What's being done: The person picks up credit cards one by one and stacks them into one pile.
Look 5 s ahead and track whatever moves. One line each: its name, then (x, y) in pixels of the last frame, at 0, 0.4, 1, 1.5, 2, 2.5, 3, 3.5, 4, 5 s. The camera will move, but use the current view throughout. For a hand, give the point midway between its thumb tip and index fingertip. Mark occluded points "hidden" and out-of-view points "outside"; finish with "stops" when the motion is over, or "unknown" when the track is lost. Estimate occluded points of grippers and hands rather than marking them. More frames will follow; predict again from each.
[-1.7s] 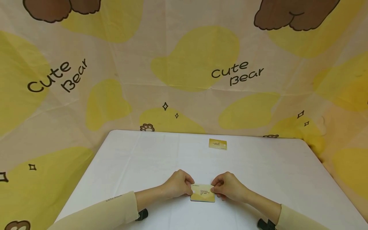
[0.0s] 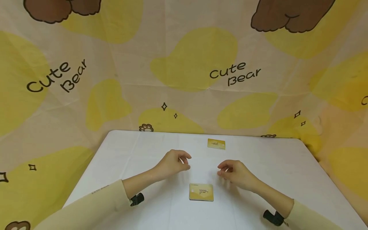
left hand: (188, 165) (190, 153) (194, 141) (196, 136) (198, 131) (199, 131) (203, 137) (205, 138) (206, 141) (208, 143)
right hand: (216, 172) (219, 163) (223, 152) (227, 142) (227, 137) (225, 135) (224, 138) (222, 141) (220, 142) (221, 146)

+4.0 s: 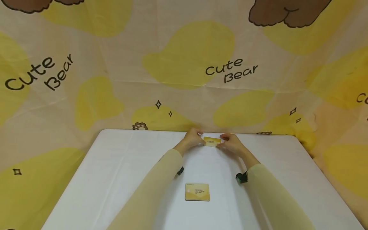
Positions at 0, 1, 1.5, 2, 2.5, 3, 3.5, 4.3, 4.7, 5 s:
yellow credit card: (212, 142) (213, 143) (213, 143) (213, 142) (213, 143) (213, 143) (210, 144) (208, 147) (207, 150) (205, 154)
left hand: (202, 139) (204, 142) (204, 142) (202, 141) (202, 140) (202, 140) (200, 141) (197, 145) (196, 147) (193, 151)
right hand: (216, 141) (217, 145) (218, 145) (219, 143) (219, 142) (220, 142) (217, 143) (215, 146) (214, 148) (212, 152)

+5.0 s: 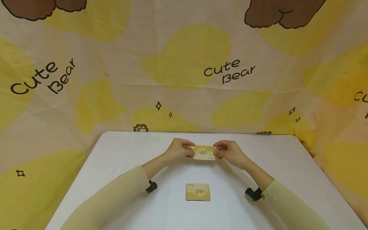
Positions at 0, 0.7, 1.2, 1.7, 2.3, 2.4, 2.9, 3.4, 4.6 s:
yellow credit card: (205, 153) (201, 160) (201, 166) (199, 172) (199, 181) (199, 183) (198, 188) (198, 191) (198, 191)
left hand: (193, 150) (189, 158) (188, 164) (187, 171) (187, 179) (187, 181) (186, 186) (186, 189) (186, 189)
right hand: (212, 151) (209, 158) (209, 164) (207, 170) (207, 178) (206, 179) (205, 185) (204, 188) (205, 189)

